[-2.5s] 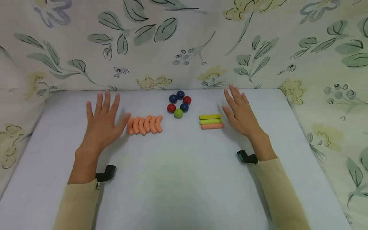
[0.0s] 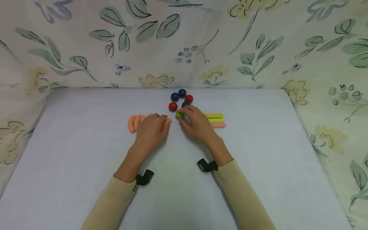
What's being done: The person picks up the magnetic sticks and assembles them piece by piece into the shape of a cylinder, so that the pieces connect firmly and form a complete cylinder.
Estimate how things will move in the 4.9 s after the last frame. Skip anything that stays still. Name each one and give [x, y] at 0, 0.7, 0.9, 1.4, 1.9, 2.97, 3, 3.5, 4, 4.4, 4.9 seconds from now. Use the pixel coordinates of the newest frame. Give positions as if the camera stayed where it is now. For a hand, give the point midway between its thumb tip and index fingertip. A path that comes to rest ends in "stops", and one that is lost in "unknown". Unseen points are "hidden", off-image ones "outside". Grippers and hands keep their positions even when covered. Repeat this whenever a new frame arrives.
green ball: [179, 115] [180, 119] [181, 118] [184, 116] [182, 119] [177, 122] stops
curved peach stick: [167, 121] [170, 127] [170, 125] [164, 121] [167, 128] [168, 133] stops
left hand: [168, 121] [171, 127] [172, 126] [169, 121] [169, 127] [171, 127] stops
right hand: [178, 117] [178, 119] [179, 119] [183, 115] [181, 119] [176, 122] [176, 122] [176, 123] [178, 113] [171, 107] [169, 108]

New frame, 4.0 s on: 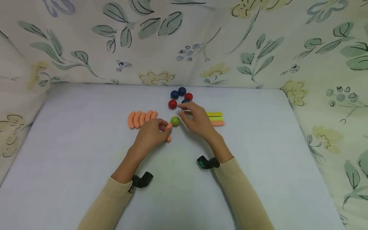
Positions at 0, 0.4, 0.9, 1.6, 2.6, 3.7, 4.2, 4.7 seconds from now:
red ball: [173, 104] [173, 104] [172, 104] [169, 106] [178, 141] [178, 144] [178, 144] [181, 144]
right hand: [178, 110] [171, 104] [169, 105] [166, 107] [176, 142] [175, 146] stops

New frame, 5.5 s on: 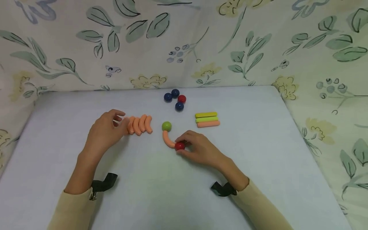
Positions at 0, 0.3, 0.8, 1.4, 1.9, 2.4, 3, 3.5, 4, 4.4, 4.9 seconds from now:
green ball: [167, 127] [165, 129] [165, 132] [164, 135] [163, 139] [163, 139] [163, 141] [162, 144] [162, 145] [162, 147] [164, 148]
red ball: [179, 147] [181, 147] [184, 147] [185, 148] [186, 148] [187, 146] [188, 146] [188, 146] [188, 145] stops
curved peach stick: [167, 141] [169, 142] [169, 145] [171, 148] [172, 150] [173, 150] [173, 150] [174, 152] [174, 152] [176, 153] [178, 152]
curved peach stick: [125, 125] [125, 125] [125, 125] [122, 124] [122, 124] [122, 121] [163, 120] [165, 126] [163, 130] stops
left hand: [125, 118] [120, 118] [122, 123] [121, 125] [121, 126] [125, 119] [163, 120] [167, 124] [165, 128] [166, 130] [166, 132]
right hand: [176, 149] [179, 150] [181, 150] [183, 151] [183, 153] [184, 150] [184, 149] [185, 148] [186, 147] stops

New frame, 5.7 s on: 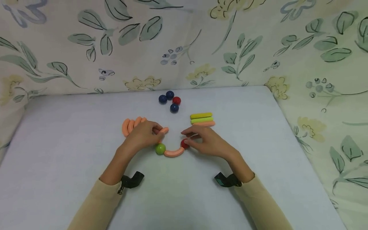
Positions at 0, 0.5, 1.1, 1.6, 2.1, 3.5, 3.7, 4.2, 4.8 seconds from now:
red ball: [177, 101] [177, 101] [177, 101] [177, 101] [175, 100] [185, 102] [184, 103] [180, 114] [176, 124]
right hand: [184, 140] [180, 126] [176, 113] [174, 105] [174, 101] [183, 103] [182, 105] [179, 116] [174, 126]

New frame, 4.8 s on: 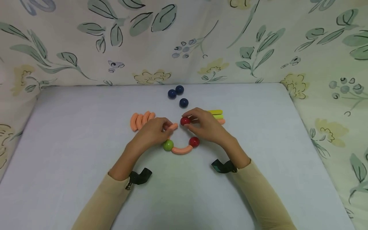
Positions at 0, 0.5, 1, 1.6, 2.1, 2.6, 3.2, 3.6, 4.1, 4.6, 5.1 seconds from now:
green ball: [168, 145] [168, 145] [168, 145] [169, 146] [172, 147] [177, 151] [183, 154] [183, 154] [183, 155] [187, 151] [195, 145]
red ball: [194, 142] [194, 142] [194, 142] [195, 143] [196, 137] [196, 133] [194, 131] [194, 131] [194, 131] [191, 128] [185, 122]
red ball: [185, 121] [183, 124] [182, 124] [183, 125] [179, 123] [174, 126] [172, 130] [172, 131] [172, 130] [168, 135] [169, 140]
curved peach stick: [182, 151] [182, 151] [182, 151] [182, 152] [187, 149] [191, 148] [195, 146] [194, 148] [194, 142] [195, 136] [195, 130]
curved peach stick: [171, 130] [171, 129] [171, 129] [171, 130] [170, 131] [170, 139] [172, 147] [172, 146] [172, 146] [173, 149] [181, 150]
left hand: [172, 129] [171, 129] [172, 130] [172, 130] [169, 132] [166, 138] [164, 142] [171, 130] [174, 130] [168, 135] [165, 136]
right hand: [184, 123] [181, 126] [186, 126] [189, 146] [193, 139] [193, 136] [194, 132] [190, 141] [181, 158] [185, 155] [190, 147]

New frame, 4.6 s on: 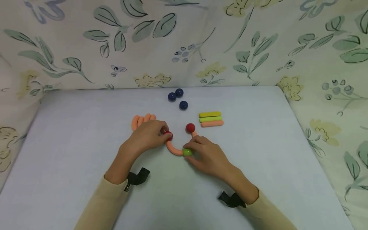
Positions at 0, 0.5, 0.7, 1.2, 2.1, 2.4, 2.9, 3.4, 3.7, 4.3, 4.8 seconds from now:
green ball: [187, 151] [194, 145] [197, 142] [199, 140] [199, 140] [199, 140] [199, 140] [199, 140] [199, 140] [198, 141] [196, 137]
red ball: [190, 128] [185, 123] [183, 123] [182, 123] [181, 124] [181, 124] [181, 124] [181, 124] [181, 124] [181, 124] [177, 123]
red ball: [168, 135] [170, 141] [172, 143] [175, 144] stops
curved peach stick: [195, 136] [194, 130] [194, 128] [194, 127] [193, 127] [193, 127] [193, 127] [193, 127] [193, 127] [193, 127] [189, 126]
curved peach stick: [173, 149] [181, 150] [185, 149] stops
curved peach stick: [135, 123] [135, 123] [135, 123] [135, 123] [136, 124] [135, 124] [132, 123] [128, 123] [128, 127] [146, 125] [163, 129]
left hand: [168, 136] [166, 137] [154, 131] [135, 121] [133, 124] [131, 127] [129, 125] [131, 120] [130, 123] [147, 123] [165, 125]
right hand: [185, 155] [190, 147] [193, 144] [197, 142] [197, 142] [197, 141] [196, 142] [196, 141] [197, 142] [196, 142] [194, 139]

